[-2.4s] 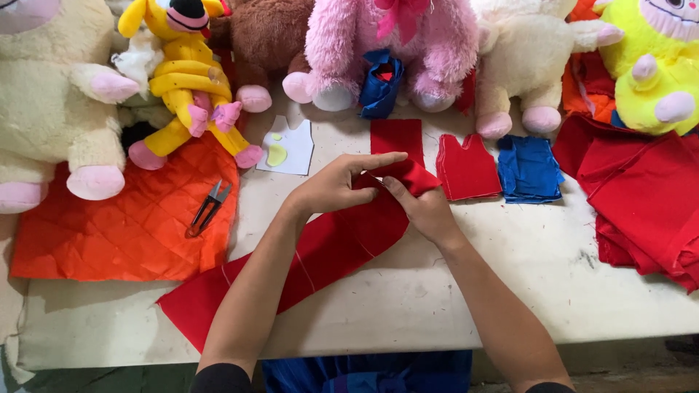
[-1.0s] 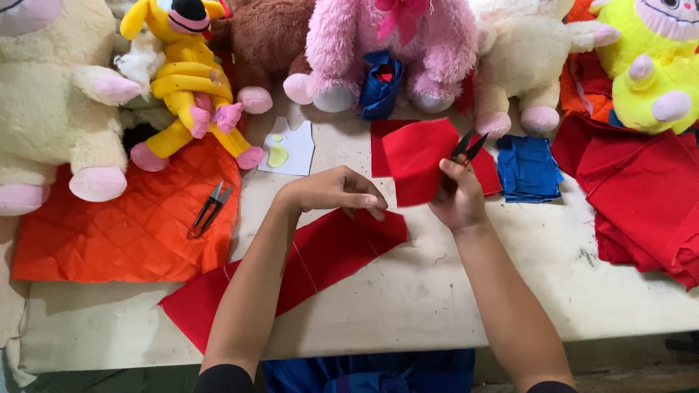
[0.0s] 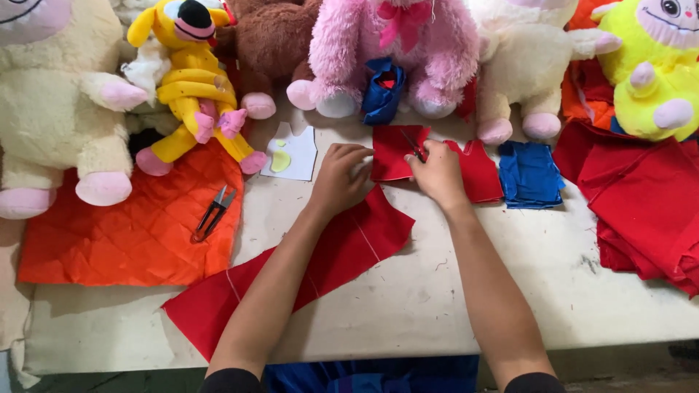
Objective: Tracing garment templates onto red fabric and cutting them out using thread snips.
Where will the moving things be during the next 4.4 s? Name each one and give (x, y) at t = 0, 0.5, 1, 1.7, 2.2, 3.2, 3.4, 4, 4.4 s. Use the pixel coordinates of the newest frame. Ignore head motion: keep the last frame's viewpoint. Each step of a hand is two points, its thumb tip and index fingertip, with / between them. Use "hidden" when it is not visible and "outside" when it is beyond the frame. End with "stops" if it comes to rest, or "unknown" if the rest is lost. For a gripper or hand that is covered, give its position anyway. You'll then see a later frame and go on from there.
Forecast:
long red fabric strip with chalk lines: (325, 259) (327, 258) (326, 260) (327, 260) (327, 259) (330, 240) (331, 240) (347, 227) (323, 220)
thread snips with red and green handles: (417, 148) (416, 144) (414, 147) (431, 149) (420, 154) (416, 148) (412, 155) (458, 120) (440, 161)
left hand: (370, 165)/(376, 153) (378, 179)/(384, 176) (379, 181)/(382, 166) (379, 181)/(381, 166) (376, 178)/(382, 164) (380, 153)/(388, 160) (379, 155)/(392, 156) (374, 190)/(396, 175) (352, 162)/(355, 114)
right hand: (410, 157)/(419, 163) (409, 155)/(414, 157) (402, 154)/(403, 154) (427, 159)/(431, 147) (420, 164)/(418, 145) (398, 171)/(407, 174) (395, 178)/(403, 179) (426, 135)/(432, 127) (437, 164)/(423, 151)

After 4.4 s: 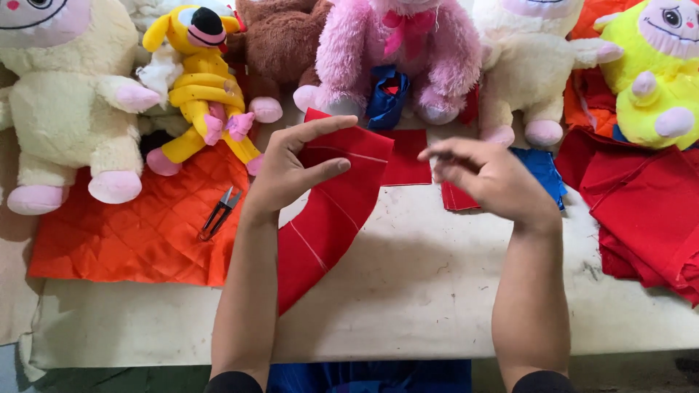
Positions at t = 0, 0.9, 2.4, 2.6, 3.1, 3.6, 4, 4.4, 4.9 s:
thread snips with red and green handles: (439, 163) (402, 169) (398, 168) (400, 168) (397, 167) (398, 169) (387, 172) stops
left hand: (352, 162)/(356, 116) (368, 173)/(366, 110) (369, 175)/(365, 109) (367, 174)/(363, 107) (368, 174)/(364, 106) (371, 177)/(369, 110) (376, 180)/(376, 116) stops
right hand: (436, 166)/(422, 153) (411, 161)/(415, 190) (410, 165)/(410, 190) (410, 161)/(415, 188) (403, 158)/(413, 188) (400, 164)/(412, 191) (395, 169)/(412, 193) (394, 168)/(408, 193) (395, 172)/(402, 191)

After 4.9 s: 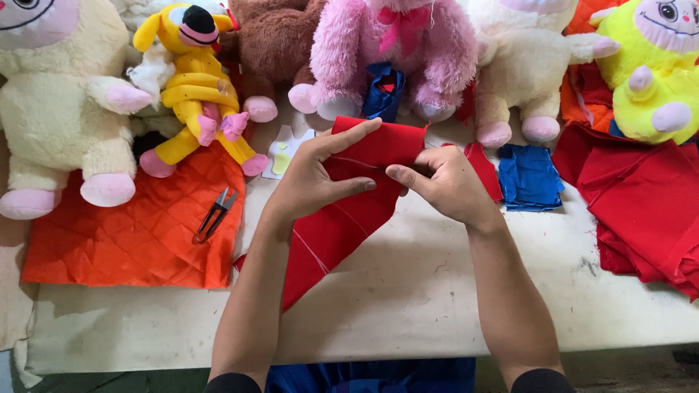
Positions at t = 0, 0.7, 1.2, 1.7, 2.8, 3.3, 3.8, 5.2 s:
long red fabric strip with chalk lines: (332, 221) (333, 228) (333, 230) (333, 233) (333, 233) (332, 234) (331, 236) (318, 246)
thread snips with red and green handles: (383, 168) (377, 171) (376, 170) hidden (381, 166) (373, 162) (372, 162) (425, 147)
red fabric rectangle: hidden hidden hidden hidden (413, 149) (413, 153) (416, 155) (399, 155)
left hand: (376, 181)/(376, 114) (382, 184)/(383, 117) (386, 190)/(389, 120) (390, 192)/(395, 123) (371, 180)/(380, 133) (378, 185)/(387, 135) (385, 190)/(394, 138) (359, 211)/(383, 163)
right hand: (392, 169)/(400, 189) (394, 171)/(399, 188) (385, 172)/(388, 179) (377, 173)/(377, 166) (388, 167)/(391, 177) (379, 161)/(376, 163) (378, 162)/(375, 160) (422, 160)/(420, 151)

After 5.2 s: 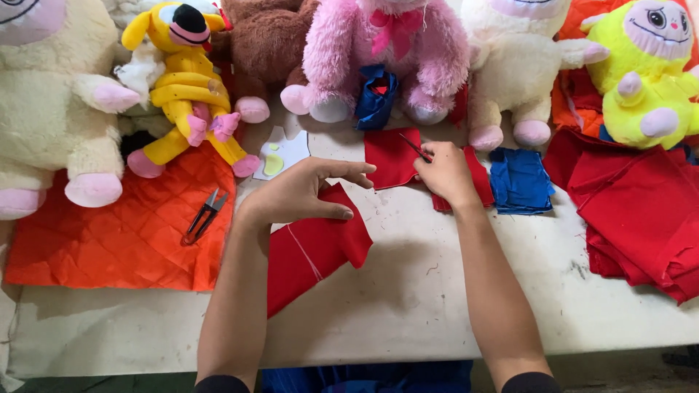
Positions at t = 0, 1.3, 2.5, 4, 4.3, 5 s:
long red fabric strip with chalk lines: (308, 249) (305, 243) (304, 237) (372, 199) (342, 190) (340, 156)
thread snips with red and green handles: (417, 150) (418, 145) (360, 143) (456, 108) (441, 115) (405, 158)
left hand: (350, 214)/(374, 166) (342, 197)/(357, 147) (342, 192)/(355, 144) (372, 202)/(391, 173) (350, 169)/(356, 129) (340, 159)/(326, 93)
right hand: (415, 162)/(413, 153) (408, 154)/(412, 147) (362, 153)/(372, 152) (420, 122)/(427, 114) (434, 127)/(421, 121) (412, 146)/(401, 163)

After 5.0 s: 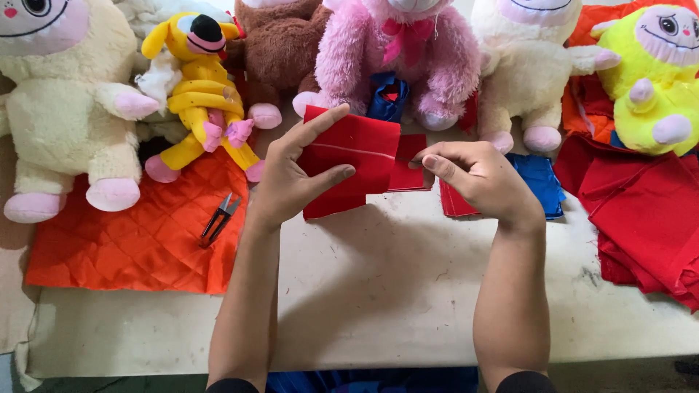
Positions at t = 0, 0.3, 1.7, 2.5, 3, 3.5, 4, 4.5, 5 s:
long red fabric strip with chalk lines: (355, 164) (362, 164) (358, 167) (365, 180) (370, 181) (370, 182) (373, 183) stops
thread snips with red and green handles: (418, 165) (409, 166) (394, 163) (389, 168) (388, 168) (387, 167) (386, 168) (384, 167) hidden
left hand: (355, 167)/(342, 102) (363, 171)/(353, 107) (359, 175)/(347, 106) (371, 184)/(364, 113) (375, 184)/(371, 114) (376, 187)/(370, 115) (379, 187)/(373, 116) stops
right hand: (426, 154)/(414, 170) (419, 159)/(408, 173) (405, 160)/(406, 177) (401, 168)/(414, 187) (402, 169)/(416, 187) (404, 169)/(405, 178) (395, 168)/(392, 169) stops

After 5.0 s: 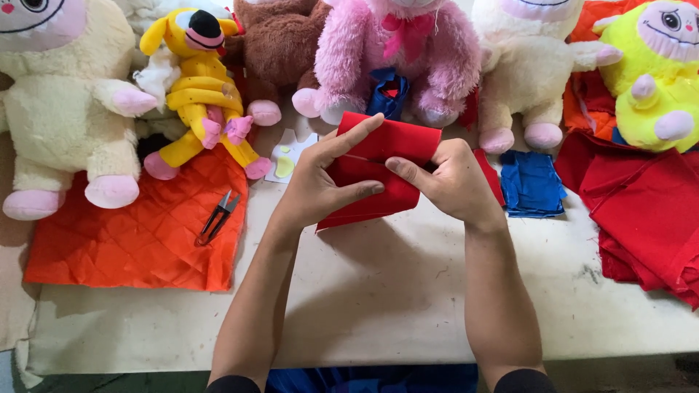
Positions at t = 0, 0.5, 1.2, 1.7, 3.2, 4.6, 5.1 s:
long red fabric strip with chalk lines: (374, 182) (377, 186) (379, 200) (383, 205) (378, 221) (351, 256) (351, 256)
thread snips with red and green handles: hidden hidden hidden hidden (439, 155) (455, 127) (422, 137)
red fabric rectangle: hidden hidden (412, 146) (418, 149) (416, 128) (428, 154) (400, 157)
left hand: (383, 183)/(375, 112) (386, 187)/(381, 113) (383, 185)/(386, 125) (377, 189)/(383, 136) (379, 204)/(391, 146) (354, 193)/(356, 164) (362, 207)/(360, 176)
right hand: (392, 161)/(390, 168) (382, 162)/(388, 170) (387, 161)/(392, 165) (381, 164)/(388, 160) (453, 107)/(422, 143) (448, 139)/(448, 144) (413, 145)/(417, 147)

